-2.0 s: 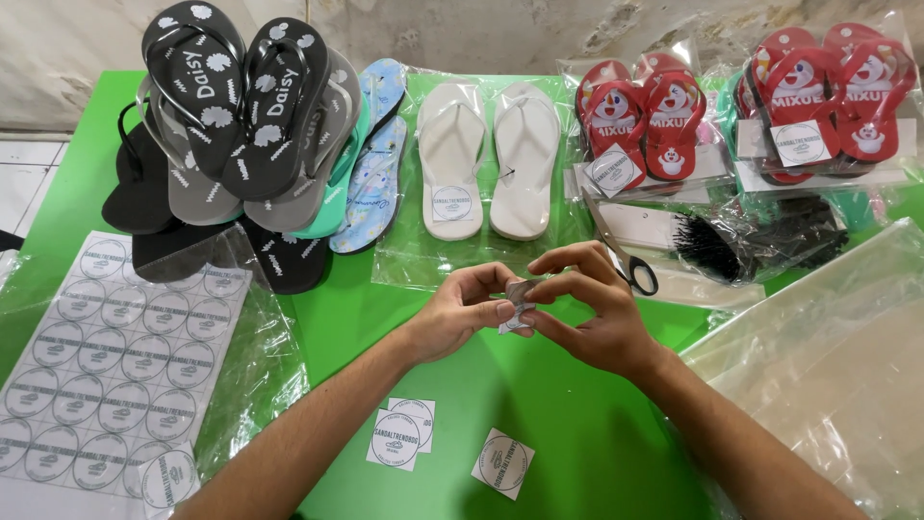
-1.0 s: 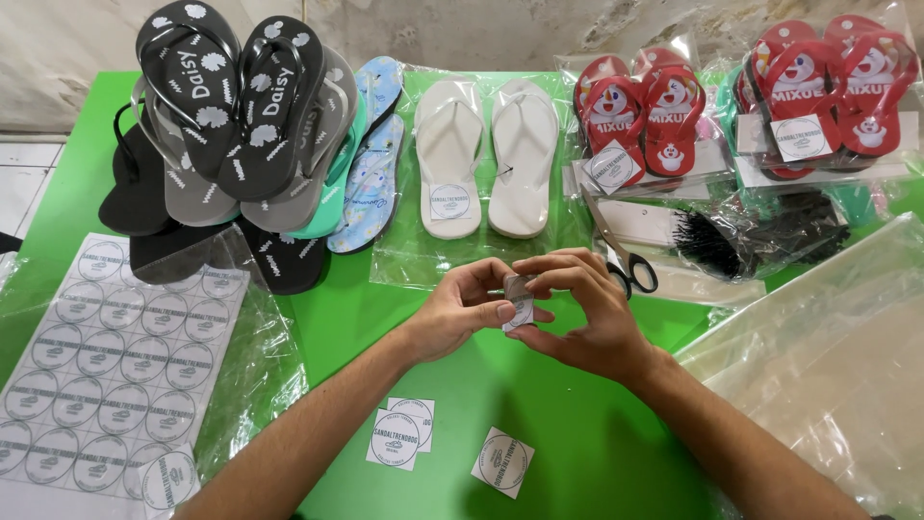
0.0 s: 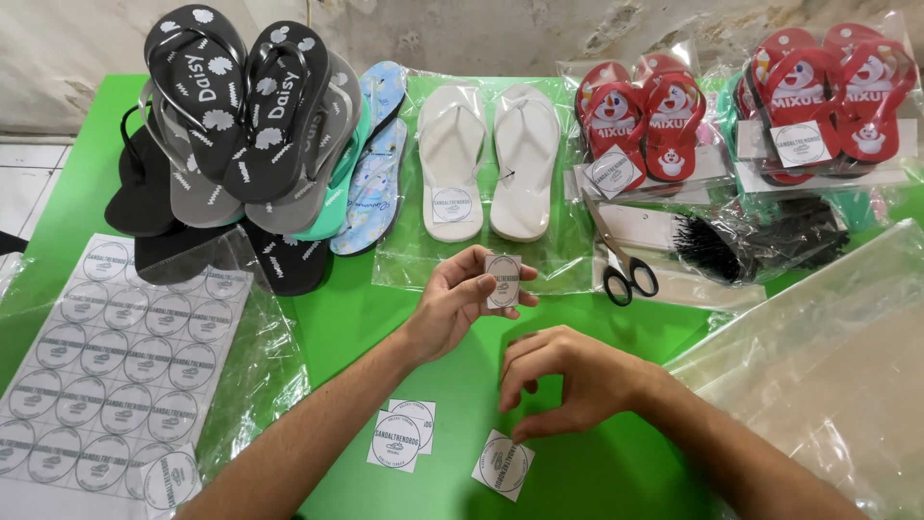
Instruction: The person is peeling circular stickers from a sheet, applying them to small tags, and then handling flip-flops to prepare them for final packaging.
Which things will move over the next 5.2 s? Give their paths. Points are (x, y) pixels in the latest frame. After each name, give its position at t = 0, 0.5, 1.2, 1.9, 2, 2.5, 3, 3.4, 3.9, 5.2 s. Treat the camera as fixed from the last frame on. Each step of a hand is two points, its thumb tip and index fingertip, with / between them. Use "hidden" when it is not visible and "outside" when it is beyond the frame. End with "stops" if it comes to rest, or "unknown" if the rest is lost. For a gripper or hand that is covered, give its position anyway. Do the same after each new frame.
stack of white logo stickers: (501, 282) (503, 281) (508, 286) (512, 292) (511, 288) (512, 276) (513, 278) (519, 279) (520, 284) (513, 286)
square white logo sticker: (502, 465) (500, 463) (522, 316) (543, 288) (554, 287) (531, 286) (535, 283) (529, 283) (524, 285) (513, 287)
left hand: (493, 282)/(497, 271) (492, 280)/(495, 272) (498, 281)/(504, 274) (501, 289)/(511, 280) (501, 288)/(509, 274) (515, 302)/(500, 261) (524, 314)/(497, 283) (523, 315)/(495, 286) (523, 316)/(496, 290) (494, 268)/(510, 271)
right hand: (518, 440)/(510, 416) (525, 468)/(493, 439) (540, 316)/(555, 301) (557, 273)/(544, 253) (565, 271)/(559, 257) (553, 274)/(562, 266) (554, 271)/(568, 267) (544, 273)/(566, 272) (536, 277)/(560, 281) (506, 312)/(519, 283)

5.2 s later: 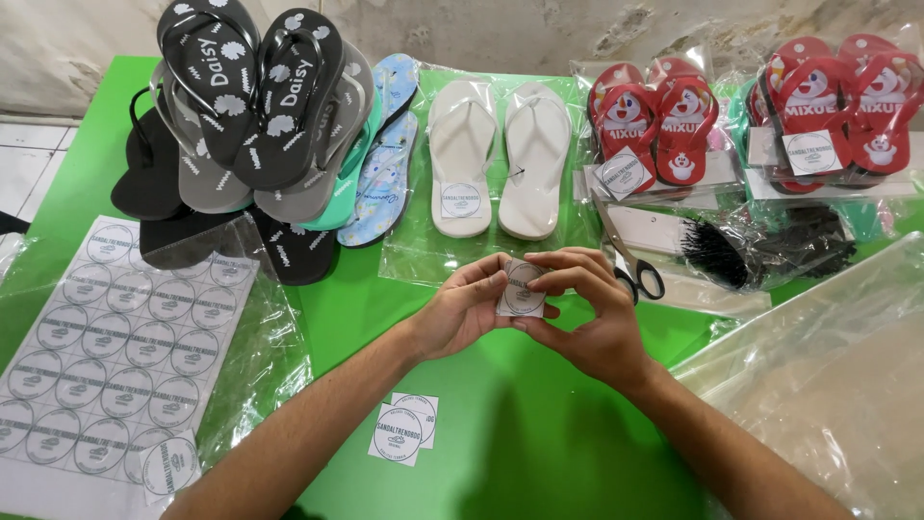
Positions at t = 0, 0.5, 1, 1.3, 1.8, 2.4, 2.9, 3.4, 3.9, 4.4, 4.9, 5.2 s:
square white logo sticker: (397, 433) (397, 433) (397, 433) (397, 433) (397, 433) (397, 433) (422, 428) (462, 409) (519, 294) (520, 292) stops
left hand: (504, 271)/(519, 274) (506, 267)/(525, 277) (491, 251)/(511, 261) (495, 254)/(510, 266) (492, 250)/(512, 263) (491, 253)/(510, 262) (492, 253)/(512, 261) (495, 259)/(510, 267) (498, 258)/(516, 266) (508, 266)/(527, 275) (509, 269)/(527, 273) (510, 261)/(527, 269)
right hand: (515, 315)/(528, 286) (513, 321)/(525, 294) (523, 338)/(530, 326) (502, 399)/(495, 392) (507, 439)/(490, 424) (407, 457)/(411, 407) (443, 444)/(423, 404) (474, 428)/(451, 410) (530, 302)/(531, 289) (533, 294)/(538, 267) (533, 285)/(525, 260) (520, 317)/(515, 256)

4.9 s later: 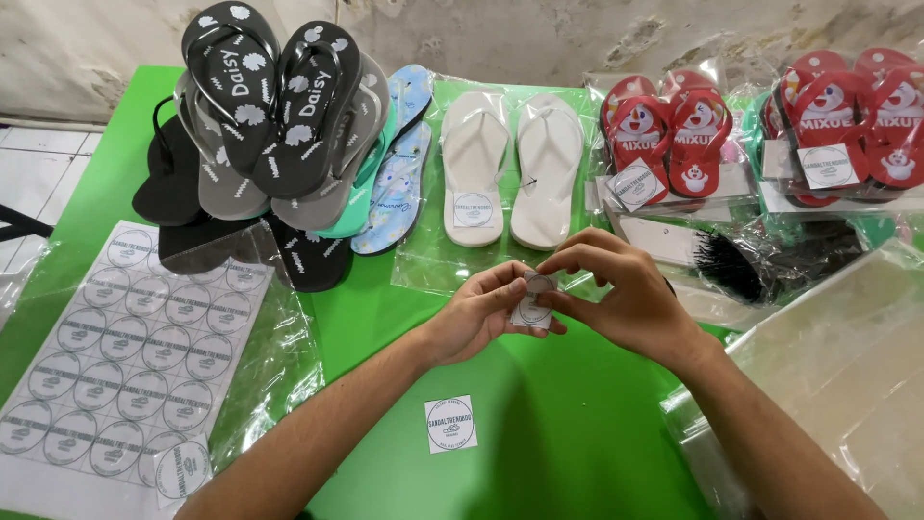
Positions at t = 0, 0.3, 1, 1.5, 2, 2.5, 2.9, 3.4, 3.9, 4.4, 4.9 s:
stack of white logo stickers: (531, 303) (532, 296) (534, 294) (530, 289) (526, 283) (526, 285) (526, 286) (526, 286) (526, 285) (527, 288) (524, 293)
square white logo sticker: (450, 423) (450, 423) (450, 423) (450, 423) (450, 423) (450, 423) (480, 419) (487, 419) (499, 416) (499, 395) (532, 296)
left hand: (523, 279)/(540, 283) (524, 271)/(540, 279) (525, 267)/(540, 277) (520, 267)/(530, 278) (510, 270)/(517, 272) (512, 272)/(518, 273) (511, 272)/(517, 275) (512, 273)/(519, 274) (512, 273)/(518, 274) (513, 276)/(521, 277) (515, 274)/(528, 278)
right hand: (546, 295)/(539, 270) (534, 327)/(529, 266) (529, 318)/(526, 258) (524, 321)/(526, 255) (489, 412)/(485, 398) (481, 448)/(467, 422) (499, 440)/(471, 390) (509, 429)/(481, 408) (518, 431)/(480, 389) (507, 397)/(500, 389) (558, 302)/(551, 302)

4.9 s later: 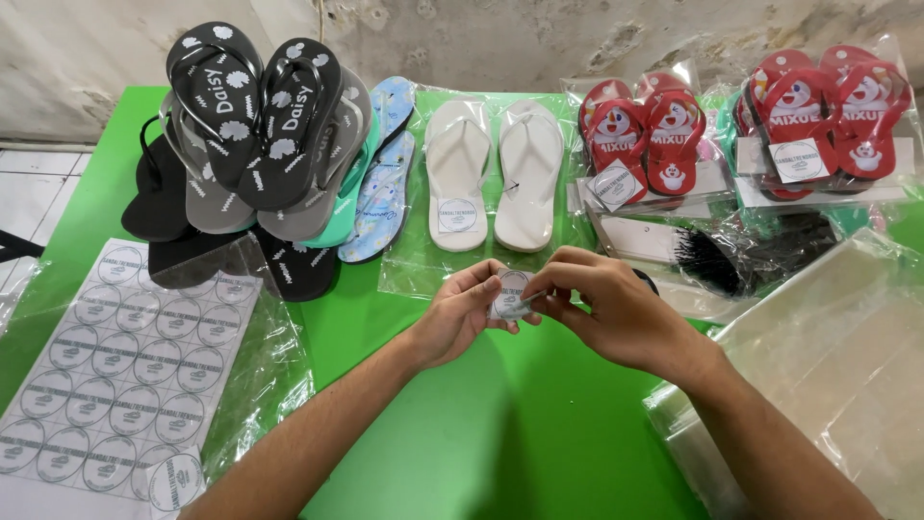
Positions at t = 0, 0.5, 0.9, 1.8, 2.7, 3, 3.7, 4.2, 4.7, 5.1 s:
stack of white logo stickers: (508, 295) (512, 311) (515, 310) (518, 302) (515, 302) (517, 306) (527, 283) (377, 310) (337, 330) (334, 331)
left hand: (498, 275)/(512, 280) (507, 288)/(519, 291) (509, 294)/(522, 295) (515, 288)/(526, 285) (508, 291)/(518, 288) (503, 289)/(521, 289) (535, 345)/(541, 334) (550, 383)/(550, 356) (551, 398)/(539, 360) (558, 398)/(542, 356)
right hand: (540, 302)/(533, 303) (532, 297)/(538, 286) (524, 296)/(528, 282) (512, 325)/(509, 273) (518, 331)/(514, 272) (515, 331)/(517, 295) (543, 327)/(526, 272) (375, 343)/(369, 301) (341, 357)/(333, 323) (330, 370)/(338, 330)

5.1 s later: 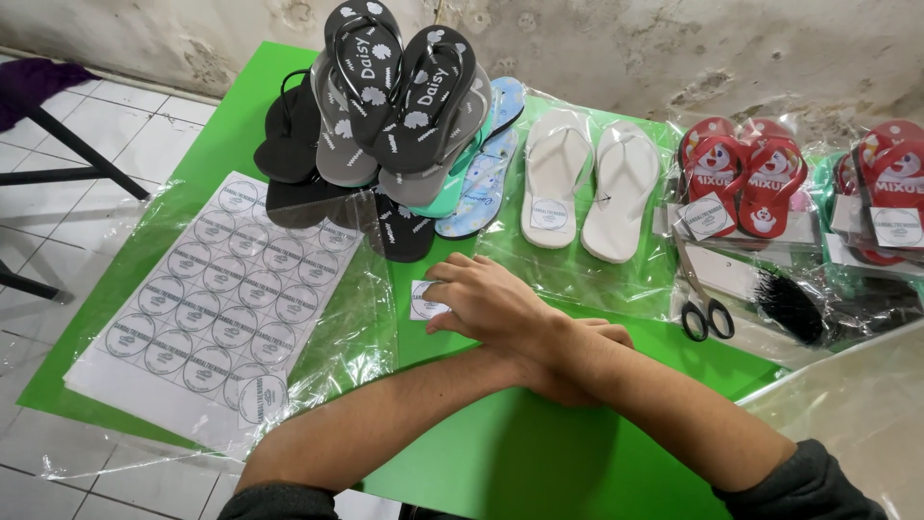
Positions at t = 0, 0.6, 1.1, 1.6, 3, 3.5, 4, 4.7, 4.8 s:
clear plastic bag: (266, 299) (266, 299) (266, 299) (266, 299) (294, 323) (347, 318) (492, 348) (610, 347) (616, 365)
left hand: (642, 402)/(616, 363) (615, 401)/(616, 361) (638, 388)/(633, 382) (697, 480)/(678, 479) unknown
right hand: (425, 334)/(435, 299) (593, 315)/(572, 292) (699, 332)/(697, 306) (671, 339)/(665, 311) (428, 299)/(406, 283) (510, 293)/(480, 285) (665, 315)/(646, 284) (749, 396)/(757, 329) (713, 423)/(716, 352)

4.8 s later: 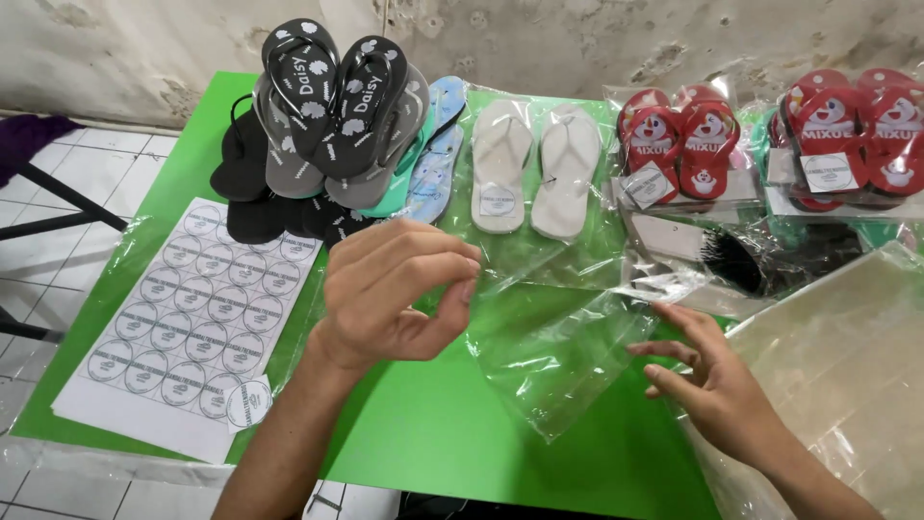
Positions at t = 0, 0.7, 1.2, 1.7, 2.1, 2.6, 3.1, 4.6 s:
left hand: (475, 271)/(476, 277) (655, 481)/(645, 484) unknown
right hand: (654, 374)/(654, 308) (416, 394)/(369, 363) (340, 390)/(305, 379) (349, 399)/(299, 372) (496, 334)/(460, 297) (602, 368)/(578, 335) (607, 408)/(602, 382) (591, 410)/(604, 403)

